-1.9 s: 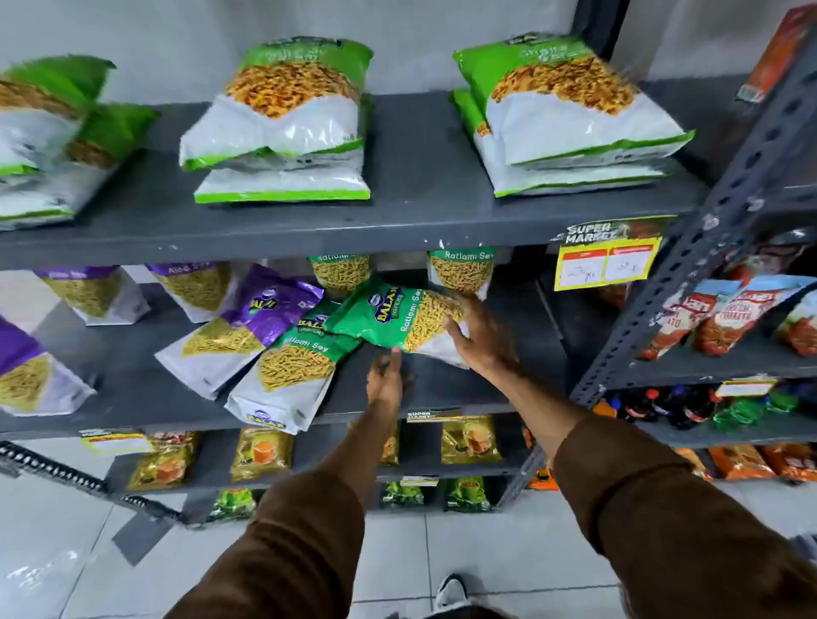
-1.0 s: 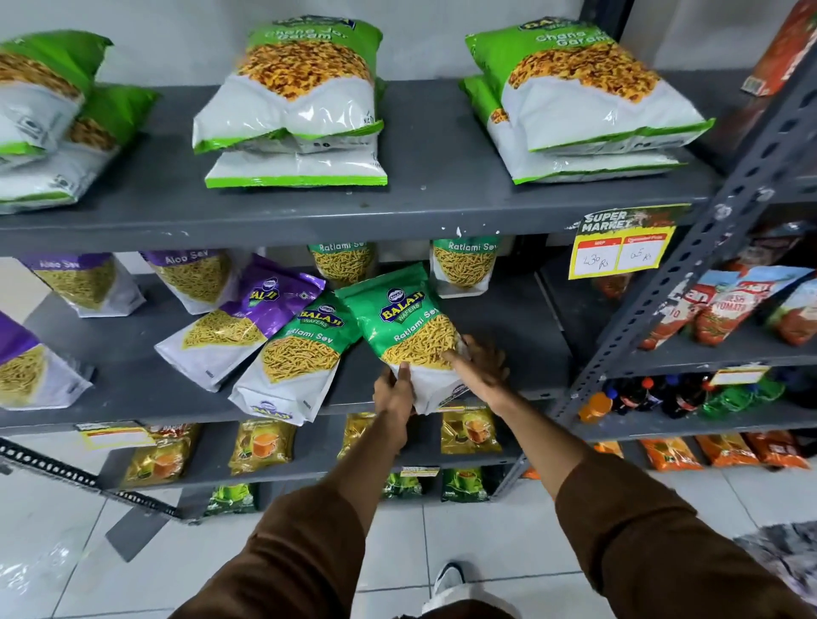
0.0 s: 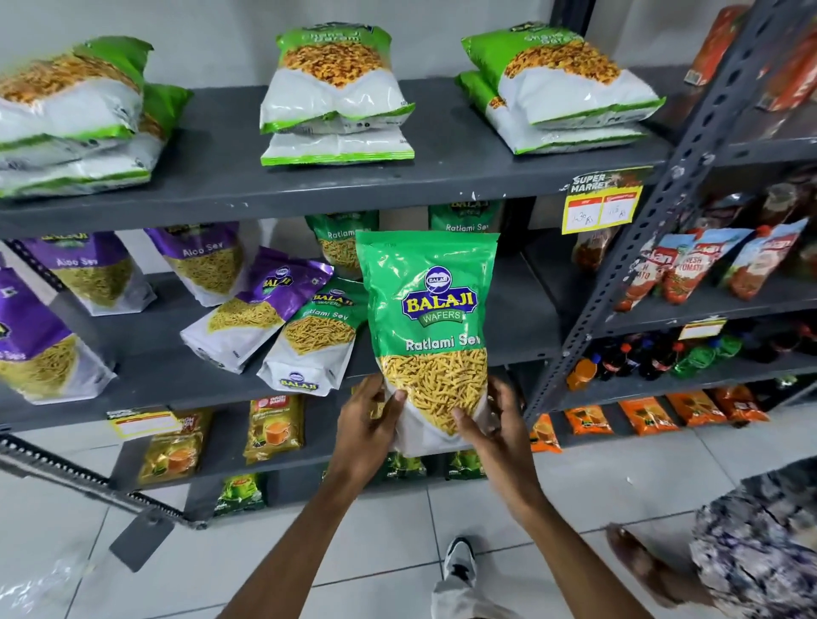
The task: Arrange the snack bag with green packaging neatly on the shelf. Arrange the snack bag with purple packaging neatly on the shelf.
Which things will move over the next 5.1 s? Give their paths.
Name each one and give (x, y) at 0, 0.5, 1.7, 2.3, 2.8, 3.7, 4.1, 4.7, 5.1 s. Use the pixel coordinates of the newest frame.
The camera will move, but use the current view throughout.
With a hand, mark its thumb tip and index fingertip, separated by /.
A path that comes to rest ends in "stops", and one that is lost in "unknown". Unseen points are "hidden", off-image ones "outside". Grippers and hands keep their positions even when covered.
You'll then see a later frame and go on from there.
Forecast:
green Ratlami Sev snack bag: (434, 340) (476, 283) (481, 277) stops
green Ratlami Sev snack bag: (319, 334) (319, 334) (324, 331) (349, 327) (350, 330) (373, 291) stops
purple Aloo Sev snack bag: (255, 310) (255, 310) (255, 310) (255, 310) (255, 310) (255, 310) (255, 310) (255, 317) (226, 340)
left hand: (403, 388)/(403, 381) (453, 312)/(444, 303) (293, 333)/(283, 343) (320, 380)/(309, 363) (319, 382)/(299, 365) (362, 329)/(337, 298) (317, 302)/(311, 289) (237, 324)/(217, 335) (196, 379)/(195, 368)
right hand: (456, 411)/(478, 374) (482, 327)/(499, 296) (319, 337)/(335, 359) (358, 385)/(389, 354) (370, 396)/(389, 360) (389, 334)/(401, 295) (339, 356)/(349, 332) (252, 344)/(263, 342) (249, 400)/(256, 360)

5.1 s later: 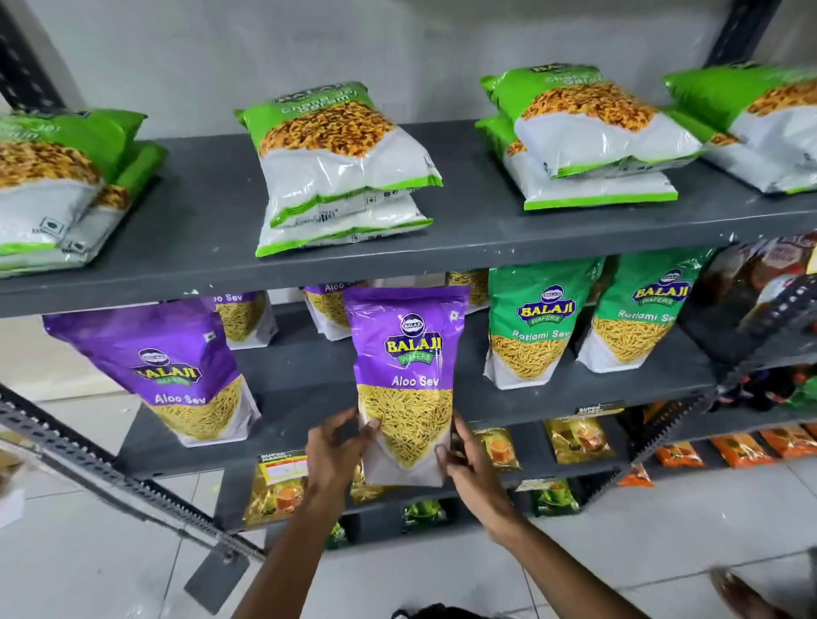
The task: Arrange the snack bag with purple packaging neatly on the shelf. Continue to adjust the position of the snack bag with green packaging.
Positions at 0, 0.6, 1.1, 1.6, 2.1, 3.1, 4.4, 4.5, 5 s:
purple Aloo Sev snack bag: (406, 385) (407, 401) (387, 381) (363, 353) (355, 355) (334, 352) stops
left hand: (378, 427)/(375, 415) (372, 460)/(360, 438) (363, 427)/(342, 404) (344, 386)/(320, 365) (342, 397)/(320, 374) (419, 387)/(402, 372) (578, 360)/(543, 346) (602, 364)/(586, 346) (615, 349)/(590, 334)
right hand: (436, 451)/(441, 407) (445, 477)/(451, 425) (423, 436)/(428, 385) (378, 387)/(394, 349) (376, 393)/(389, 354) (444, 368)/(464, 337) (621, 351)/(638, 323) (657, 337)/(675, 317) (669, 335)/(649, 336)

